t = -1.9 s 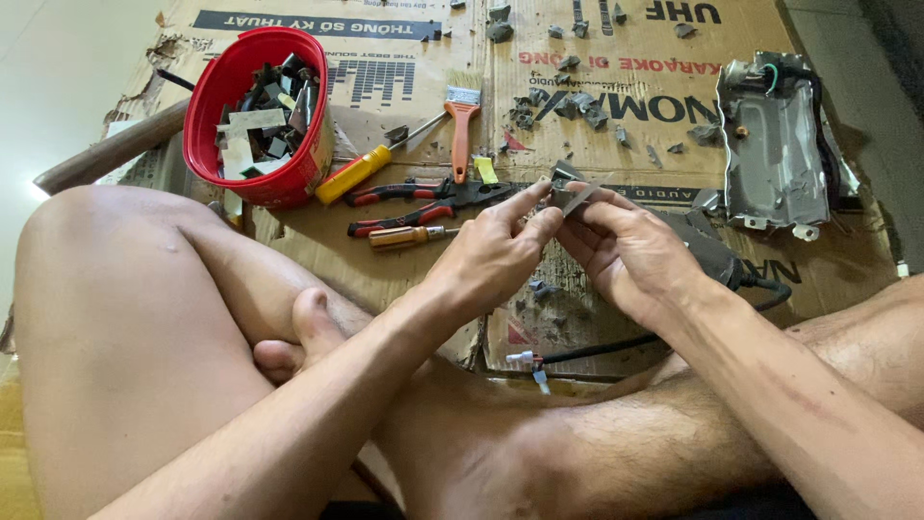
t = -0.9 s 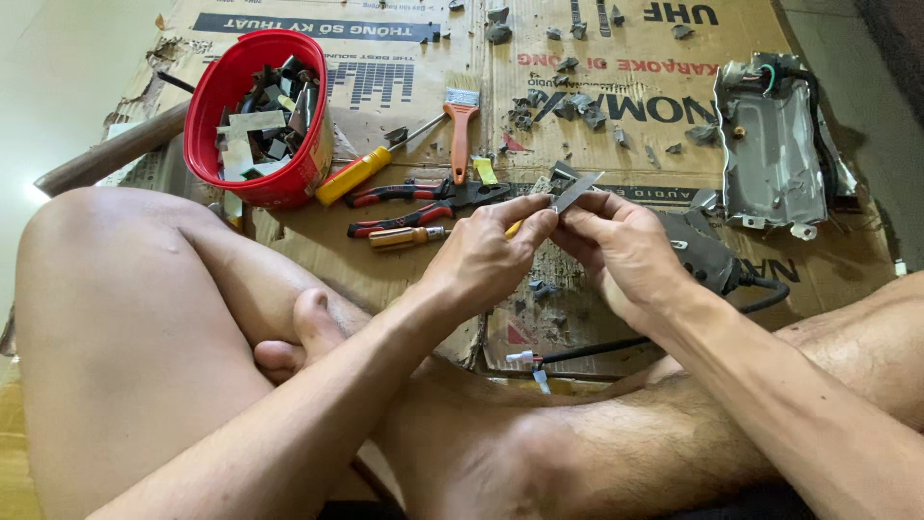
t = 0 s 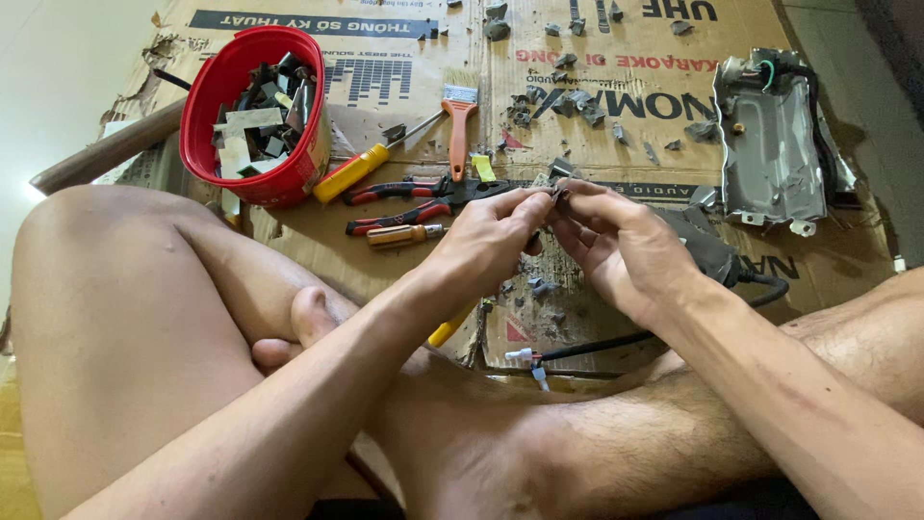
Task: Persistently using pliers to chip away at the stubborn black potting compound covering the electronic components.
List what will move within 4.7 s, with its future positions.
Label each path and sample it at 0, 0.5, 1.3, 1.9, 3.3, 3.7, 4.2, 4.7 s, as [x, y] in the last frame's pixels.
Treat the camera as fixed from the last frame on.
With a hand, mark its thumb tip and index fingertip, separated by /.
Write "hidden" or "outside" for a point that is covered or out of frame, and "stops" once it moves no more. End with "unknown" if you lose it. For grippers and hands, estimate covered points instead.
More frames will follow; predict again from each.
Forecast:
yellow utility knife: [459, 318] [489, 249] [553, 199] [423, 232] [414, 248] [431, 242] stops
small potted electronic component: [559, 198] [558, 196] [565, 201] [558, 220] hidden hidden hidden hidden
orange-handled paintbrush: [458, 120] [458, 120] [458, 120] [458, 120] [458, 120] [474, 103] [530, 185] [608, 166]
potted circuit board with cable: [693, 241] [693, 241] [693, 241] [693, 241] [613, 222] [719, 211] [712, 193] [720, 219]
left hand: [544, 203]/[556, 198] [512, 175]/[529, 200] [550, 201]/[550, 188] [484, 192]/[474, 183] [363, 284]/[376, 254] [456, 186]/[459, 187] [516, 161]/[489, 183] [641, 166]/[639, 185]
right hand: [574, 200]/[569, 181] [573, 203]/[568, 185] [573, 205]/[574, 179] [563, 227]/[552, 214] [585, 264]/[627, 192] [672, 246]/[733, 184] [607, 282]/[636, 259] [726, 192]/[743, 209]

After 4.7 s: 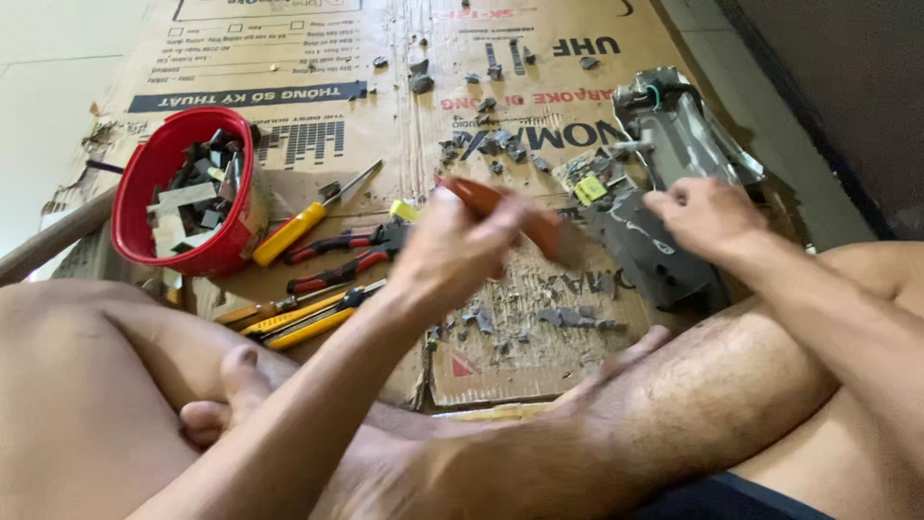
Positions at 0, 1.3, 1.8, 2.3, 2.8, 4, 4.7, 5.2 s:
orange-handled paintbrush: [498, 209] [505, 314] [407, 326] [418, 227] [369, 173] [330, 183] stops
potted circuit board with cable: [638, 234] [622, 226] [614, 231] [614, 228] [619, 226] [590, 207] [598, 220] [598, 220]
amber-handled flathead screwdriver: [263, 311] [263, 311] [263, 311] [263, 311] [263, 311] [263, 311] [263, 311] [305, 297]
left hand: [533, 203]/[540, 218] [501, 293]/[503, 291] [410, 320]/[414, 319] [420, 224]/[426, 219] [388, 182]/[397, 166] [348, 301]/[340, 270] [399, 302]/[394, 291] [304, 238]/[306, 238]
right hand: [642, 208]/[664, 220] [600, 208]/[615, 221] [598, 211]/[616, 223] [597, 215]/[614, 227] [592, 202]/[610, 224] [579, 220]/[621, 169] [479, 294]/[480, 282] [483, 284]/[482, 268]

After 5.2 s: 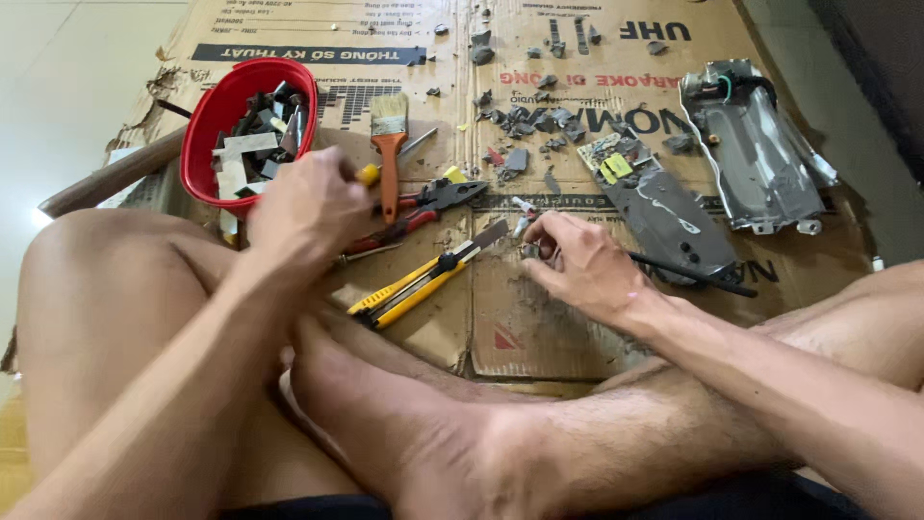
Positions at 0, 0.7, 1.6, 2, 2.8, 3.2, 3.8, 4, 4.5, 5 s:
small potted electronic component: [530, 250] [522, 261] [522, 258] [521, 257] [516, 268] [511, 274] [521, 284] [517, 282] [520, 275] [523, 275]
amber-handled flathead screwdriver: [354, 254] [497, 249] [509, 259] [514, 263] [497, 250] [506, 253] [482, 241] [491, 253] [512, 281] [509, 279]
left hand: [361, 195]/[360, 196] [491, 273]/[478, 275] [537, 235]/[506, 269] [508, 283]/[513, 289] [511, 264]/[501, 259] [509, 276]/[499, 268] [492, 259]/[489, 252] [490, 274]/[491, 265] [498, 308]/[509, 301] [512, 275]/[497, 286]
right hand: [530, 261]/[531, 244] [525, 275]/[524, 257] [534, 265]/[533, 272] [524, 267]/[526, 256] [522, 273]/[519, 260] [526, 268]/[520, 276] [540, 269]/[531, 244] [512, 305]/[509, 273] [516, 287]/[527, 270] [526, 290]/[526, 277]

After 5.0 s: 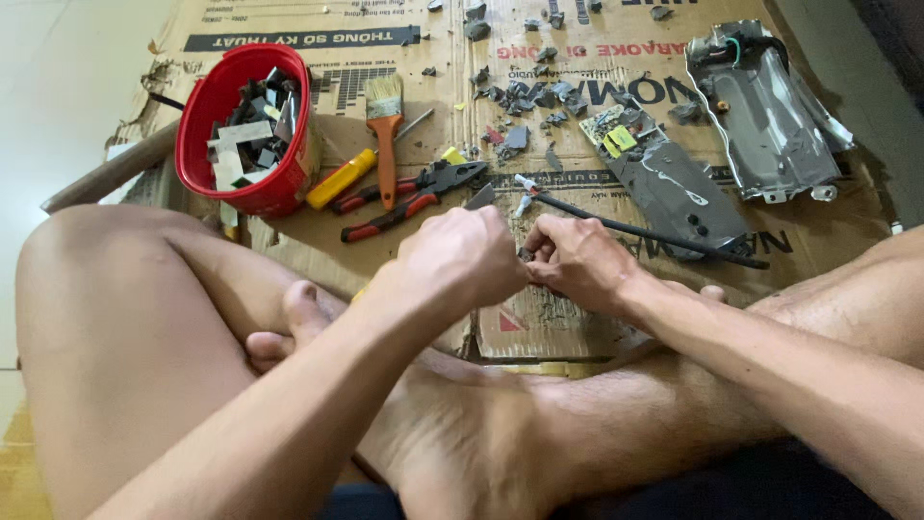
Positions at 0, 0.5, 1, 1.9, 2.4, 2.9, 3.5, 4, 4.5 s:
small potted electronic component: [525, 256] [527, 255] [529, 253] [531, 257] [528, 253] [533, 256] [533, 236] [539, 235] [531, 234]
left hand: [511, 256]/[497, 268] [511, 271]/[505, 273] [502, 264]/[515, 268] [498, 283]/[510, 296] [501, 272]/[516, 283] [506, 280]/[519, 290] [500, 268]/[507, 265] [503, 270]/[501, 274] [505, 269]/[509, 260]
right hand: [529, 271]/[528, 258] [522, 263]/[525, 259] [526, 267]/[536, 252] [532, 266]/[541, 253] [535, 260]/[540, 251] [539, 265]/[543, 252] [531, 249]/[532, 220] [536, 242]/[530, 227] [544, 238]/[531, 219]

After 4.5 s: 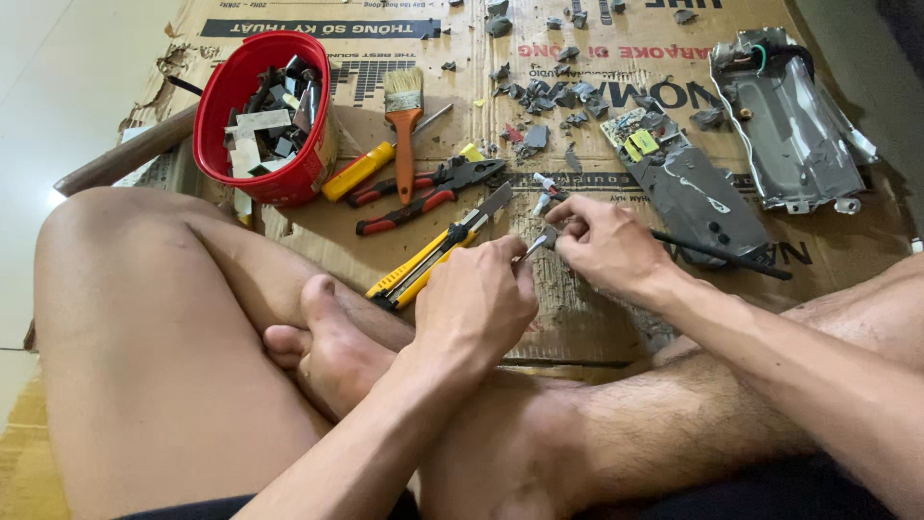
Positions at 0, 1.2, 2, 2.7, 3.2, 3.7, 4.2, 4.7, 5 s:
small potted electronic component: [550, 235] [541, 237] [542, 239] [539, 235] [534, 222] [542, 226] [532, 226] stops
amber-handled flathead screwdriver: [530, 250] hidden [535, 237] hidden hidden [525, 224] [526, 222] [537, 211] [537, 209]
left hand: [527, 269]/[530, 260] [525, 251]/[520, 265] [534, 250]/[540, 255] [523, 245]/[520, 259] [530, 234]/[517, 231] [526, 240]/[521, 238] [527, 232]/[523, 227] [527, 234]/[525, 233] [515, 229]/[523, 228]
right hand: [563, 239]/[550, 220] [544, 257]/[543, 236] [548, 250]/[549, 232] [536, 248]/[548, 242] [533, 239]/[550, 231] [544, 234]/[547, 232] [543, 228]/[543, 232] [534, 236]/[528, 227] [542, 233]/[530, 232]

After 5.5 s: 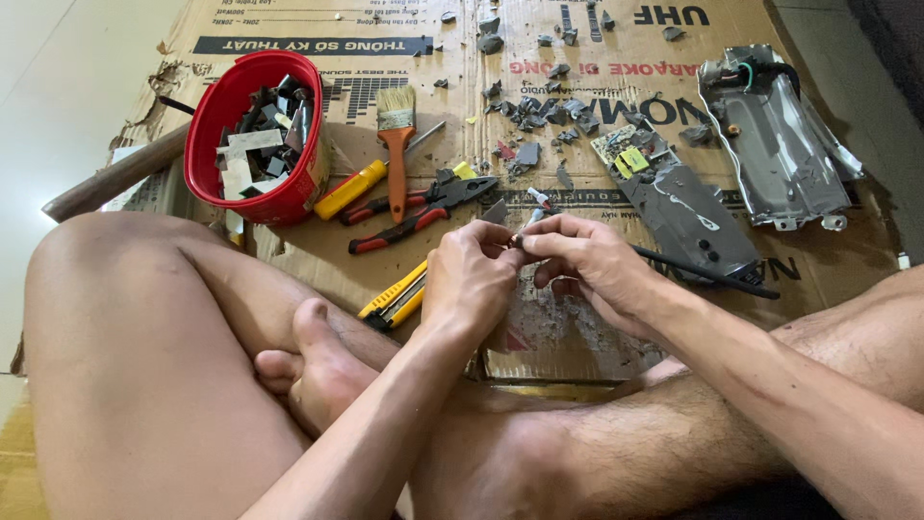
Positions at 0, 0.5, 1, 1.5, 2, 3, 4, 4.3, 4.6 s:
yellow utility knife: [400, 293] [400, 293] [400, 293] [400, 293] [400, 293] [446, 260] [438, 314] stops
potted circuit board with cable: [676, 202] [676, 202] [676, 202] [657, 180] [591, 252] [620, 254] [630, 255] [635, 255] [628, 252]
amber-handled flathead screwdriver: [528, 224] [513, 263] [507, 254] [447, 204] [412, 216] [431, 209] hidden hidden hidden
left hand: [515, 249]/[513, 239] [504, 227]/[503, 248] [524, 257]/[483, 273] [443, 233]/[427, 227] [458, 285]/[430, 261] [447, 261]/[412, 262] [530, 237]/[523, 243] [528, 240]/[529, 247] [536, 233]/[533, 242]
right hand: [525, 243]/[520, 235] [628, 166]/[624, 178] [791, 140]/[779, 138] [636, 217]/[685, 163] [575, 299]/[575, 227] [558, 273]/[594, 220] [559, 301]/[584, 242] stops

